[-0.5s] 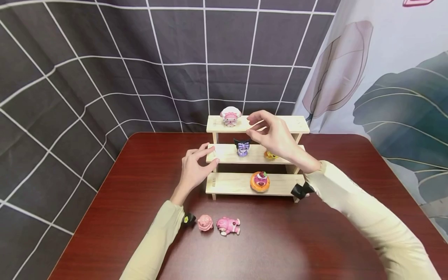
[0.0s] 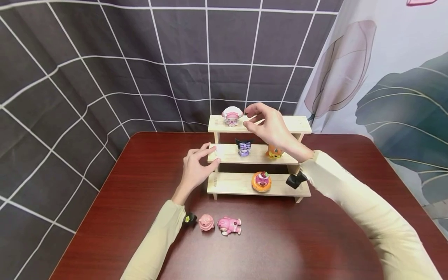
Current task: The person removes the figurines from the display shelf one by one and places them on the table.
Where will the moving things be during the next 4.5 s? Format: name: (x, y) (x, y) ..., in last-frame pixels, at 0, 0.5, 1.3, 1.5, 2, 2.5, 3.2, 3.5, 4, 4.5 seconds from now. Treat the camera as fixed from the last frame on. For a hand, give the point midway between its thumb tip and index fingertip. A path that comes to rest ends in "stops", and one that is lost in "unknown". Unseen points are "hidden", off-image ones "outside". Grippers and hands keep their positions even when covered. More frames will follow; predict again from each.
white and pink figurine: (232, 117) (232, 117) (232, 117) (232, 116) (232, 117) (232, 117) (233, 116) (235, 117) (239, 119) (243, 122)
right hand: (248, 118) (247, 113) (240, 114) (239, 114) (237, 113) (236, 113) (237, 113) (239, 113) (243, 116) (248, 120)

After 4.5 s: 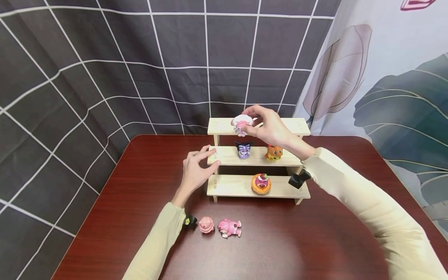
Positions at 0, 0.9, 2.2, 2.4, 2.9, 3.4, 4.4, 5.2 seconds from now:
white and pink figurine: (242, 124) (246, 136) (249, 163) (249, 166) (248, 176) (247, 188) (251, 206) (253, 216)
right hand: (247, 123) (251, 135) (252, 163) (252, 166) (251, 176) (250, 187) (252, 205) (255, 215)

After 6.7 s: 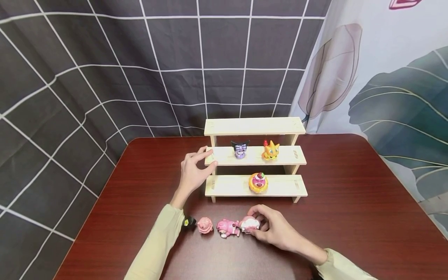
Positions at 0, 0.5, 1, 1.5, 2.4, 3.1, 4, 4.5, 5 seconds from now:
right hand: (251, 226) (251, 227) (252, 227) (253, 227) (272, 205) (288, 165) (279, 150) (274, 150) (274, 151)

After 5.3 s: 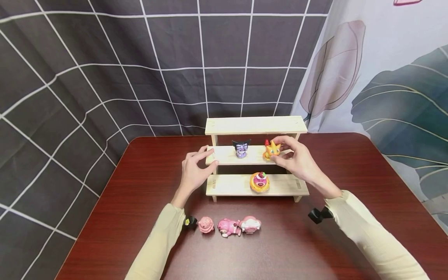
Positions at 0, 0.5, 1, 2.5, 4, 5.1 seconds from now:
orange fox figurine with red tail tip: (272, 151) (274, 153) (275, 159) (281, 184) (278, 208) (272, 219)
right hand: (275, 151) (278, 154) (281, 161) (285, 188) (284, 213) (276, 222)

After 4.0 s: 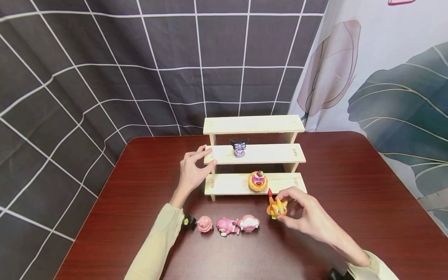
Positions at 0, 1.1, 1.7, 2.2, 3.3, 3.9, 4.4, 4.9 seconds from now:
orange fox figurine with red tail tip: (277, 207) (270, 217) (269, 219) stops
right hand: (282, 211) (275, 220) (272, 223) (271, 222) (270, 225) (271, 225) (277, 221) (278, 196)

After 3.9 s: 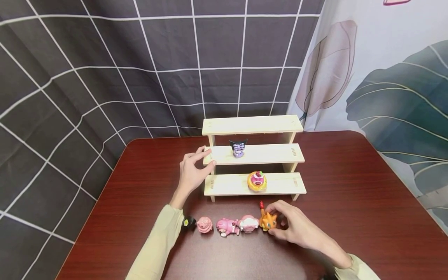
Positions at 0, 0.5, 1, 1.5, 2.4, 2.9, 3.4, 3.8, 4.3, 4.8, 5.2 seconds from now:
right hand: (271, 225) (277, 221) (277, 196) (273, 173) (257, 150) (251, 147) (246, 147) stops

